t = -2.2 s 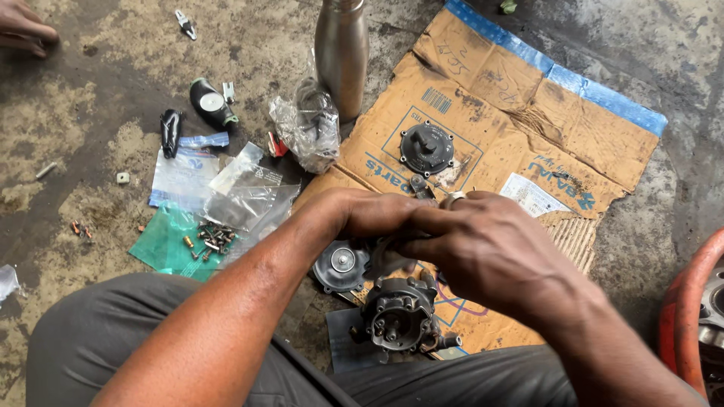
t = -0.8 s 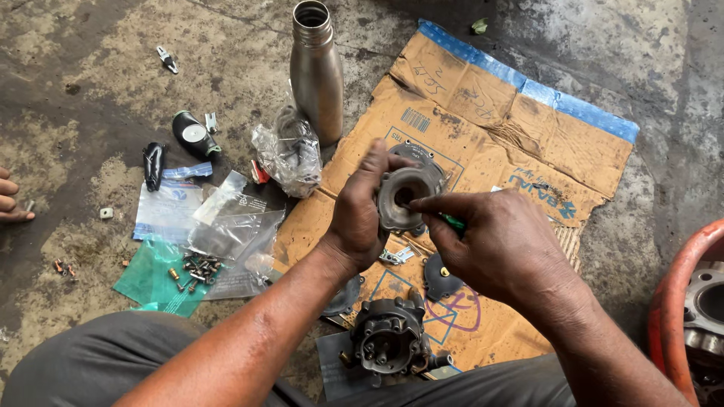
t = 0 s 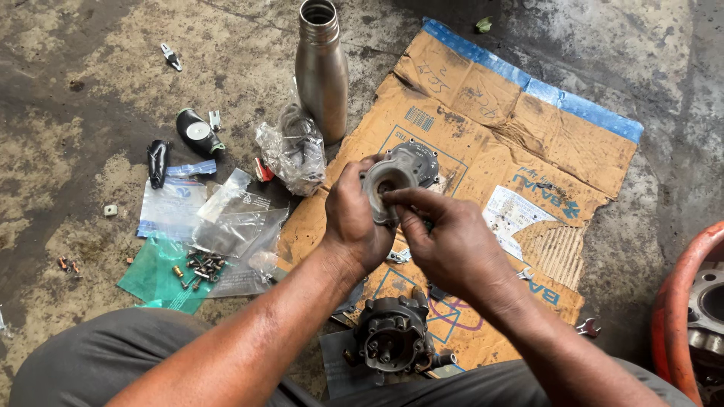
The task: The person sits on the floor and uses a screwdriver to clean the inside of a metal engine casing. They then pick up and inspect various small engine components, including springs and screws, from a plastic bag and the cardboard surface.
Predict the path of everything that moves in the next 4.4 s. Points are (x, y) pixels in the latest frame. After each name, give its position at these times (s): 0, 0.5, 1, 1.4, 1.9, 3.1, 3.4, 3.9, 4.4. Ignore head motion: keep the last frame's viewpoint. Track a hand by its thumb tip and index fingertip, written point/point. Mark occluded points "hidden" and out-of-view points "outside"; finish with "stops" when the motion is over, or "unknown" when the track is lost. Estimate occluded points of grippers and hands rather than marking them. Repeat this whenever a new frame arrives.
round grey metal casing cover: (388, 190) (409, 203) (387, 177) (415, 140) hidden hidden hidden hidden hidden
green-handled screwdriver: (447, 220) (450, 216) (443, 188) (439, 171) hidden hidden hidden hidden hidden
left hand: (363, 164)/(385, 155) (395, 148)/(429, 154) (361, 140)/(397, 141) (380, 122)/(390, 115) (384, 139)/(397, 139) (400, 142)/(405, 143) (382, 133)/(390, 134) (397, 142)/(404, 144) (429, 161)/(430, 164)
right hand: (401, 213)/(393, 200) (438, 230)/(428, 221) (454, 167)/(442, 169) (446, 140)/(423, 146) (374, 37)/(370, 30) (507, 224)/(499, 215) (468, 231)/(464, 228) (574, 341)/(568, 324) (469, 288)/(464, 277)

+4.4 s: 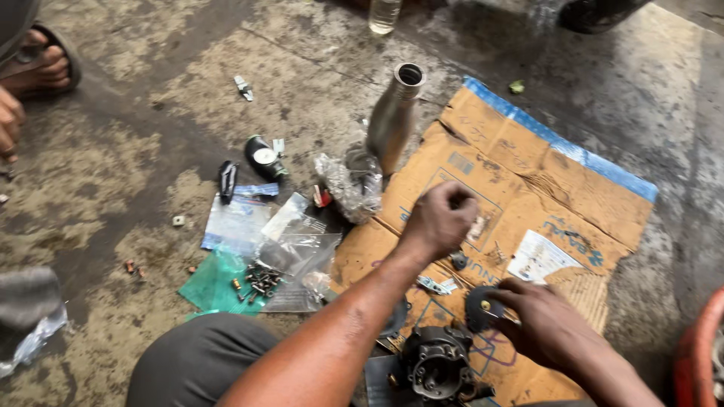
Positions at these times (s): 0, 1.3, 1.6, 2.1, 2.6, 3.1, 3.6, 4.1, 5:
dark metal engine housing: (438, 363) (438, 363) (438, 363) (438, 363) (438, 363) (433, 362) (451, 237) (417, 228) (421, 246)
left hand: (473, 201)/(472, 204) (271, 70)/(290, 54) (260, 68)/(281, 57) outside/(146, 66) (358, 111)/(353, 124) (443, 245)/(429, 227) (457, 207)/(425, 182) (424, 196)/(403, 167) (430, 220)/(414, 209)
right hand: (498, 324)/(492, 313) (496, 271)/(499, 285) (514, 266)/(519, 272) (506, 263)/(509, 261) (501, 264)/(513, 255) (430, 363)/(427, 328) (470, 223)/(456, 224) (528, 271)/(528, 259) (512, 257)/(513, 254)

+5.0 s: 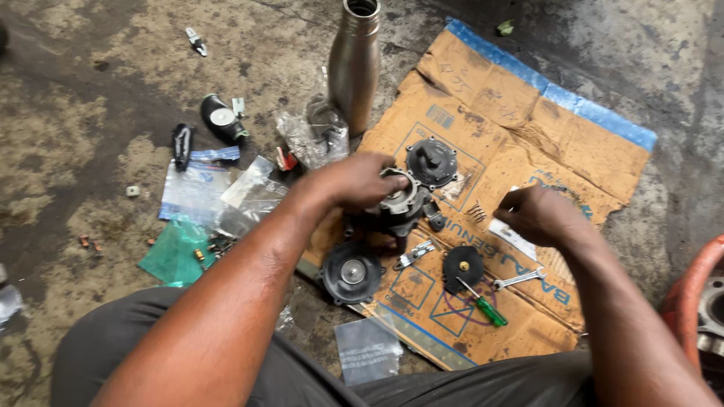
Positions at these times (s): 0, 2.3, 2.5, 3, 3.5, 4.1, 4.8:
small clear plastic packet: (247, 182) (478, 130) stops
left hand: (406, 178)/(391, 168) (311, 14)/(324, 27) (307, 12)/(323, 16) (326, 20)/(339, 18) unknown
right hand: (497, 216)/(499, 212) (312, 205)/(313, 201) (286, 212)/(280, 217) (314, 183)/(308, 183) (309, 220)/(316, 219) (316, 187)/(320, 186) (436, 183)/(426, 177)

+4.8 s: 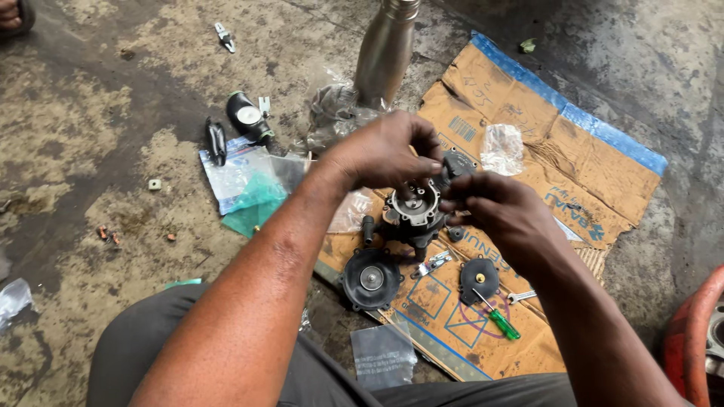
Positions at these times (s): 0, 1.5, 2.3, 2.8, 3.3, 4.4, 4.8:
left hand: (437, 169)/(431, 165) (467, 179)/(468, 162) (470, 189)/(470, 169) (469, 179)/(465, 165) (425, 167)/(415, 159) (379, 63)/(358, 61) (374, 64)/(354, 68)
right hand: (460, 194)/(449, 188) (487, 178)/(478, 169) (476, 190)/(472, 178) (476, 188)/(469, 176) (479, 248)/(478, 239) (323, 208)/(320, 198) (317, 202)/(319, 198)

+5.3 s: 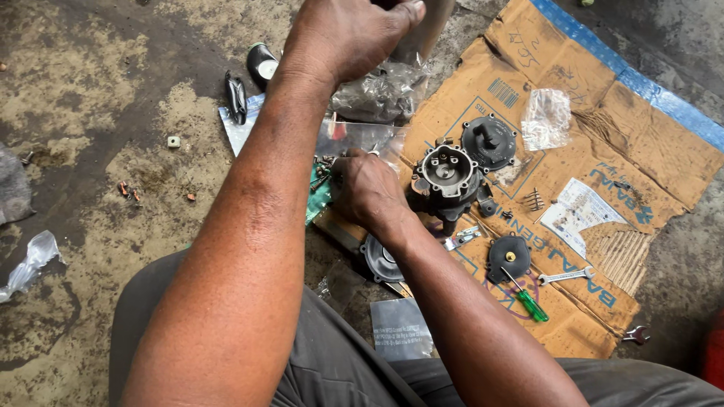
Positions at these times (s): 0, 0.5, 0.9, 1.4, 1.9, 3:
left hand: (420, 9)/outside (412, 64)/(402, 63) (526, 130)/(517, 126) (497, 93)/(487, 96) (502, 67)/(495, 74) (532, 89)/(528, 92)
right hand: (337, 185)/(338, 174) (373, 156)/(374, 152) (525, 161)/(526, 158) (541, 134)/(540, 122) (562, 111)/(554, 96) (538, 113)/(552, 113)

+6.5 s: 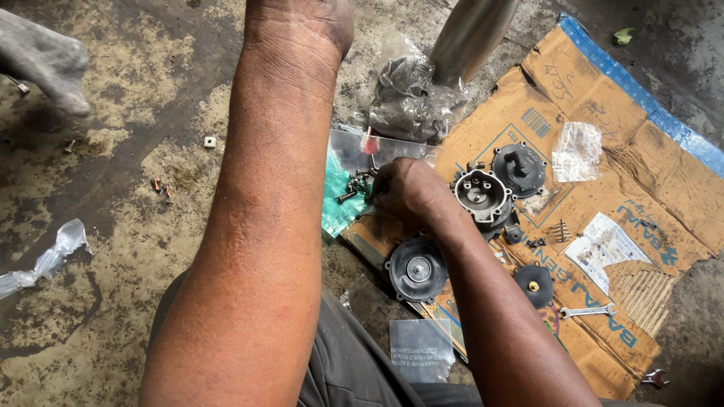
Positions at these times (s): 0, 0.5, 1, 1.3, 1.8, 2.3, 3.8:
small dark screw: hidden (368, 174) (505, 160) (616, 148) (585, 132) (624, 128) hidden
right hand: (383, 200)/(377, 190) (367, 182)/(368, 173) (397, 171)/(393, 172) (617, 151)/(605, 148) (593, 136)/(579, 137) (634, 134)/(630, 128) (514, 246)/(519, 234)

